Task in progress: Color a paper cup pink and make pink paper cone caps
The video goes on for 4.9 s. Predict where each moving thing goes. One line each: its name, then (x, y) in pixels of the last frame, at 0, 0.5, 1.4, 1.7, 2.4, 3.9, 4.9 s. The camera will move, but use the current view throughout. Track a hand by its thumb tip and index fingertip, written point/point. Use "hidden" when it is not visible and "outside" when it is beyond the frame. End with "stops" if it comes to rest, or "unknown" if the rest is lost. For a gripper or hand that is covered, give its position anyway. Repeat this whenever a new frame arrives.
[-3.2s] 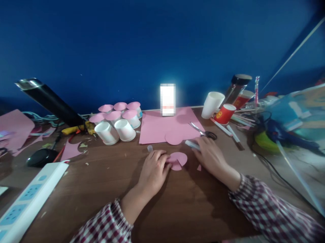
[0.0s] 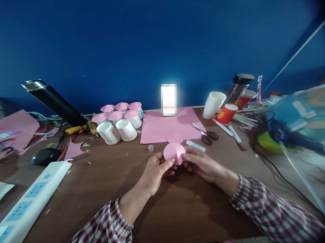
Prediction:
pink paper cone cap: (174, 153) (174, 154) (174, 153) (173, 156) (172, 156) (176, 153) (183, 128)
left hand: (177, 158)/(175, 156) (178, 158)/(176, 155) (179, 159)/(172, 148) (178, 159)/(170, 148) (176, 156)/(168, 146) (181, 161)/(171, 146) (174, 157)/(176, 162)
right hand: (182, 155)/(181, 156) (180, 154)/(181, 154) (177, 160)/(178, 153) (176, 165)/(176, 155) (176, 163)/(175, 155) (179, 157)/(179, 150) (185, 129)/(185, 122)

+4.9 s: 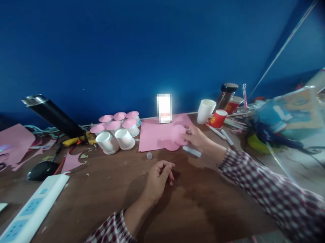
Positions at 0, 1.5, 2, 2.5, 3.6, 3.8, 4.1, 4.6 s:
pink paper cone cap: (179, 134) (179, 123) stops
pink paper circle: (172, 144) (172, 145) (171, 145) (173, 146) (177, 169) stops
left hand: (172, 163)/(173, 168) (179, 162)/(181, 163) (168, 157)/(171, 155) (168, 153)/(170, 157) (169, 161)/(166, 158) (171, 161)/(171, 156) (184, 173)/(187, 158) (172, 158)/(175, 158)
right hand: (180, 135)/(180, 129) (178, 150)/(177, 150) (178, 151)/(175, 150) (179, 151)/(175, 151) (177, 156)/(172, 154) (174, 161)/(172, 162) (164, 178)/(161, 177) (165, 189)/(166, 191)

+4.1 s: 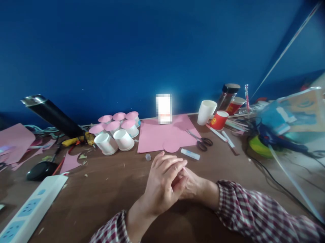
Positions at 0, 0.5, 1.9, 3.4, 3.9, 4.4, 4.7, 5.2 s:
glue stick: (190, 155) (190, 155) (190, 155) (187, 153) (184, 155) (183, 155) (181, 162) (178, 168)
left hand: (183, 176)/(186, 162) (171, 160)/(174, 161) (166, 165)/(169, 166) (169, 169)/(172, 167) (166, 169)/(169, 166) (166, 170)/(171, 165) stops
right hand: (163, 181)/(160, 179) (164, 192)/(164, 194) (209, 133)/(204, 129) (188, 154)/(188, 152) (187, 153)/(184, 150) (187, 151)/(186, 156) (183, 161)/(183, 160) (180, 170)/(179, 168)

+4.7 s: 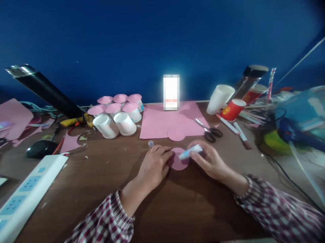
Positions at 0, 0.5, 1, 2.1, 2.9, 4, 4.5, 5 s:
glue stick: (190, 152) (186, 158) (185, 162) (183, 161) (184, 159) (184, 158) (186, 155) (184, 159)
right hand: (190, 151)/(190, 150) (185, 160)/(184, 158) (184, 165)/(180, 163) (182, 163)/(180, 163) (182, 162)/(181, 162) (183, 159)/(181, 158) (186, 155)/(185, 154) (182, 161)/(182, 162)

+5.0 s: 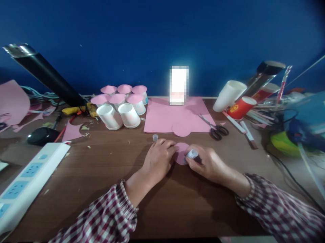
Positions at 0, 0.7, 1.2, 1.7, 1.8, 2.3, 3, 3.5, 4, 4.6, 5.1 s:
glue stick: (191, 155) (196, 151) (190, 155) (192, 156) (192, 156) (192, 157) (193, 159) (221, 120) (229, 122) (235, 127) (235, 127)
left hand: (172, 154)/(179, 149) (175, 152)/(179, 150) (175, 154)/(180, 149) (176, 154)/(180, 150) (176, 154)/(179, 149) (176, 154)/(180, 150) (177, 153)/(180, 150) (175, 154)/(176, 144) (175, 154)/(178, 143) (175, 155)/(178, 141) (179, 157)/(178, 143)
right hand: (187, 157)/(187, 157) (194, 151)/(192, 150) (186, 157)/(186, 158) (189, 156)/(188, 157) (189, 158)/(187, 158) (192, 159)/(189, 156) (190, 161)/(188, 160) (219, 125)/(218, 119) (230, 127)/(230, 124) (196, 142)/(196, 139) (188, 148)/(186, 143)

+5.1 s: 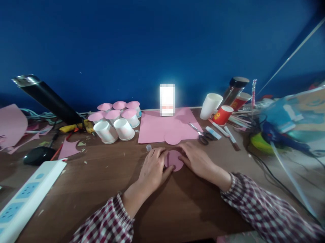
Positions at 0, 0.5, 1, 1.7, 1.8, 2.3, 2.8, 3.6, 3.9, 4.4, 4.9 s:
pink paper circle: (174, 160) (174, 155) (173, 150) (174, 148) (174, 148) (174, 148) (174, 149) (174, 150) (174, 150) (173, 150) (172, 152)
left hand: (171, 164)/(170, 151) (171, 161)/(167, 144) (171, 157)/(169, 162) (175, 157)/(175, 162) (176, 157)/(175, 162) (177, 157)/(176, 163) (177, 157)/(176, 164) (176, 157)/(176, 164) (177, 158)/(175, 166) (176, 157)/(175, 162) (174, 154)/(166, 145)
right hand: (180, 155)/(177, 151) (181, 152)/(182, 153) (180, 150)/(180, 150) (178, 151)/(179, 150) (178, 150)/(179, 150) (178, 151)/(179, 151) (177, 153)/(179, 152) (176, 154)/(179, 153) (176, 154)/(179, 153) (177, 152)/(174, 155) (174, 156)/(171, 156)

